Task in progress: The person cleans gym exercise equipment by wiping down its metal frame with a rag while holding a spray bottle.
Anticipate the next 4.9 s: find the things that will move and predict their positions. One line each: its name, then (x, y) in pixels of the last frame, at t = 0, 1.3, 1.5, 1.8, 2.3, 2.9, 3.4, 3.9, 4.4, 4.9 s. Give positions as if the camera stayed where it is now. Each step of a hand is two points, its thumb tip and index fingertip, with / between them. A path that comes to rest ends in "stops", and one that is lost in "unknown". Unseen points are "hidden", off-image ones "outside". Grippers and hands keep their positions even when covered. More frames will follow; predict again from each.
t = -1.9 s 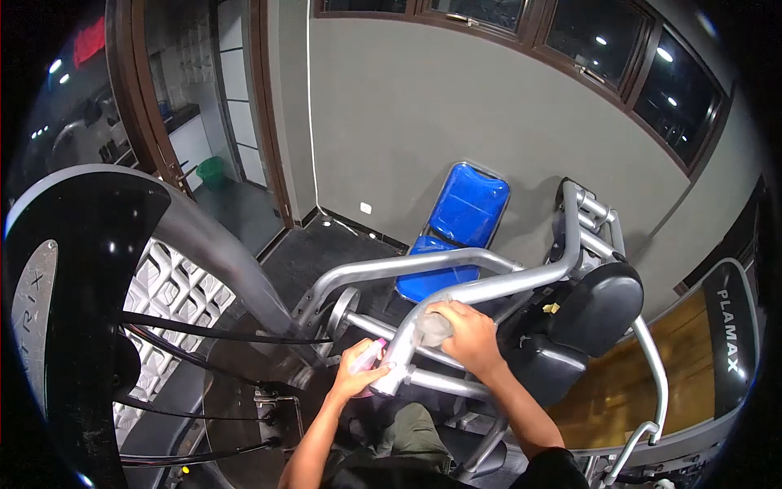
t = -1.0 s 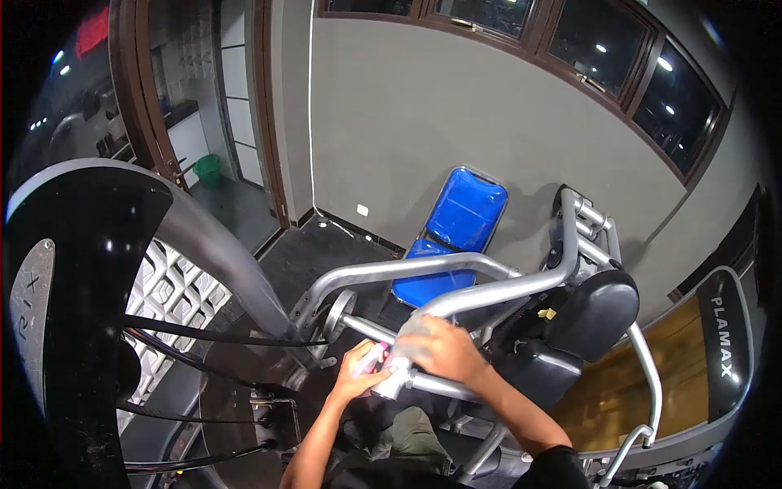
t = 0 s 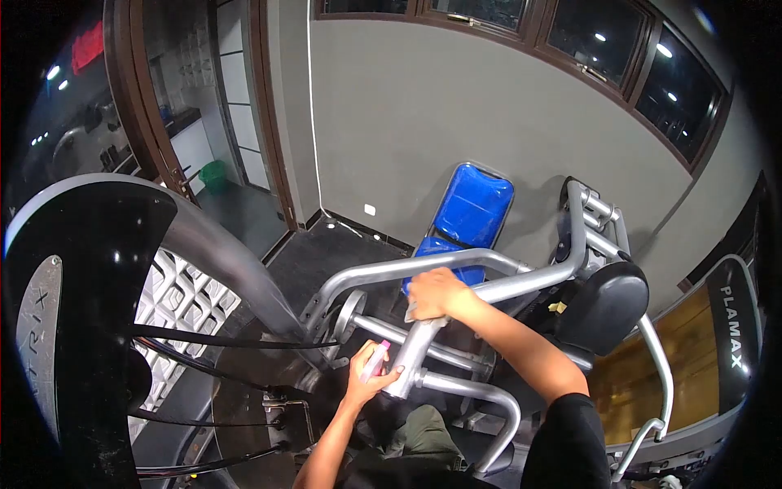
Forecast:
clear spray bottle with pink nozzle: (373, 363) (390, 341) (389, 341) (389, 342) (388, 342) (395, 345) (396, 343) (402, 336) (403, 320) (408, 322)
gray cleaning rag: (413, 306) (438, 343) (449, 333) (444, 330) (449, 295) (429, 304) (443, 301) (453, 322) (449, 326) (481, 312)
left hand: (402, 370)/(385, 362) (413, 334)/(400, 336) (414, 334)/(400, 337) (412, 336)/(398, 340) (411, 336)/(399, 340) (416, 339)/(402, 338) (420, 340)/(406, 332) (420, 329)/(408, 326) (418, 309)/(406, 314) (422, 311)/(412, 315)
right hand: (418, 318)/(421, 305) (434, 358)/(436, 340) (441, 342)/(451, 325) (442, 348)/(435, 330) (447, 309)/(445, 295) (417, 311)/(420, 297) (445, 321)/(437, 302) (448, 340)/(443, 320) (442, 342)/(449, 326) (467, 325)/(474, 310)

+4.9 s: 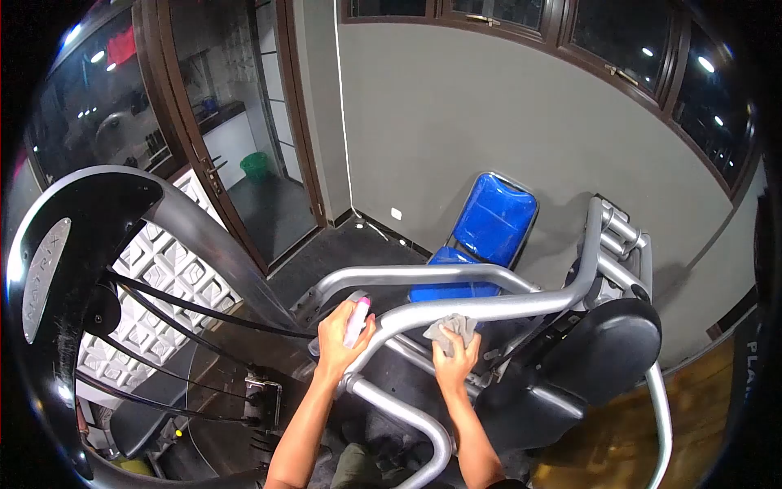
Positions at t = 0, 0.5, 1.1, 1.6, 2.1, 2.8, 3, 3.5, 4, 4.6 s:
clear spray bottle with pink nozzle: (353, 325) (357, 328) (359, 331) (364, 335) (366, 335) (388, 368) (391, 365) (413, 339) stops
gray cleaning rag: (450, 331) (441, 314) (431, 308) (448, 306) (455, 310) (488, 313) (488, 308) (470, 324) (456, 328) (447, 310)
left hand: (371, 318)/(358, 319) (380, 323)/(364, 319) (382, 326)/(368, 320) (385, 330)/(374, 323) (384, 325)/(376, 320) (443, 319)/(431, 332) (442, 314)/(430, 326) (429, 303)/(425, 310) (418, 316)/(416, 317) (428, 318)/(419, 322)
right hand: (433, 342)/(439, 328) (431, 327)/(435, 305) (412, 301)/(421, 291) (415, 293)/(430, 298) (447, 317)/(447, 302) (483, 307)/(481, 290) (482, 308)/(482, 291) (456, 339)/(457, 320) (443, 336)/(444, 322) (441, 326)/(439, 304)

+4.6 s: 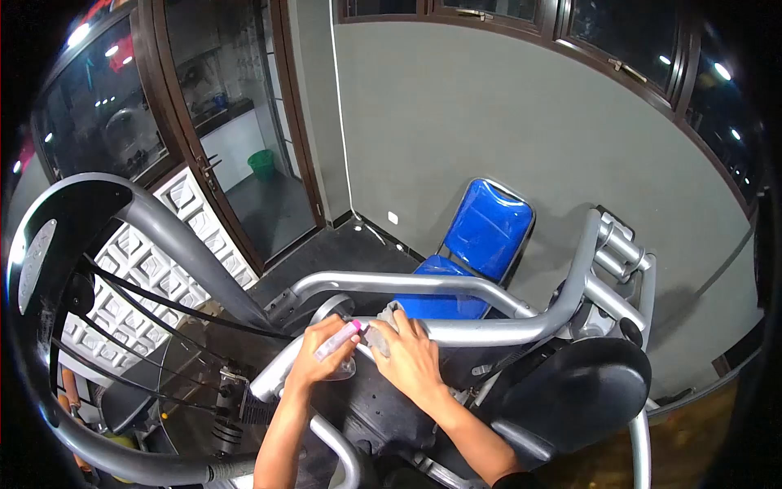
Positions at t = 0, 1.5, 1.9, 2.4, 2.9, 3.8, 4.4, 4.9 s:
clear spray bottle with pink nozzle: (338, 353) (359, 355) (362, 356) (363, 355) (365, 358) (366, 358) (370, 367) (401, 356)
gray cleaning rag: (384, 330) (410, 334) (419, 339) (418, 355) (408, 367) (442, 348) (477, 351) (490, 322)
left hand: (358, 338)/(352, 340) (378, 352)/(371, 347) (379, 355)/(372, 350) (380, 353)/(373, 349) (382, 357)/(375, 354) (383, 360)/(378, 355) (397, 355)/(391, 356) (437, 320)/(439, 322)
right hand: (376, 346)/(375, 323) (404, 345)/(404, 321) (410, 358)/(411, 330) (405, 365)/(415, 356) (413, 354)/(429, 353) (432, 361)/(442, 342) (469, 360)/(480, 339) (480, 326)/(489, 313)

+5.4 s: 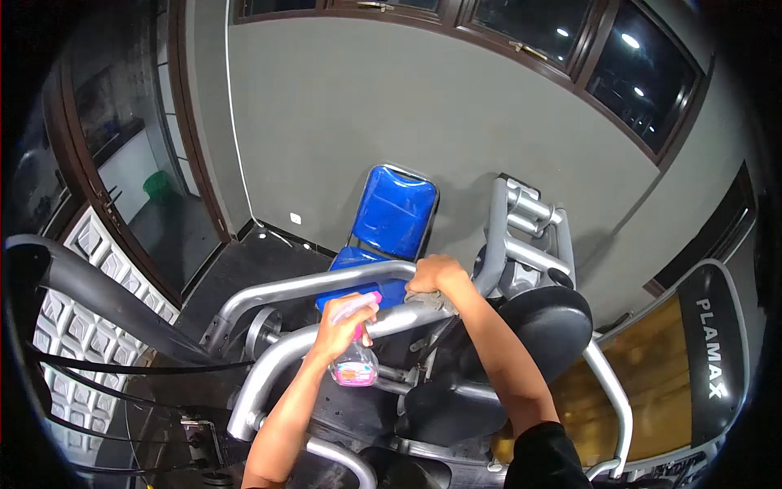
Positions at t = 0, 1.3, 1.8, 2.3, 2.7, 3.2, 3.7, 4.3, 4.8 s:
clear spray bottle with pink nozzle: (354, 352) (357, 350) (361, 349) (374, 349) (386, 346) stops
gray cleaning rag: (426, 298) (440, 328) (441, 334) (432, 334) (440, 337) (441, 306) (438, 311) (450, 301) (466, 302)
left hand: (372, 309)/(376, 311) (385, 319)/(378, 325) (385, 320)/(380, 326) (405, 316)/(403, 317) (408, 307)/(408, 311) (404, 302)/(405, 309) (403, 299)/(405, 306) (405, 308)/(408, 311) (410, 310)/(414, 310)
right hand: (408, 290)/(419, 281) (430, 337)/(441, 323) (445, 328)/(456, 325) (448, 322)/(457, 320) (451, 322)/(456, 317) (433, 314)/(436, 299) (416, 298)/(411, 287) (426, 295)/(431, 289) (454, 319)/(462, 294)

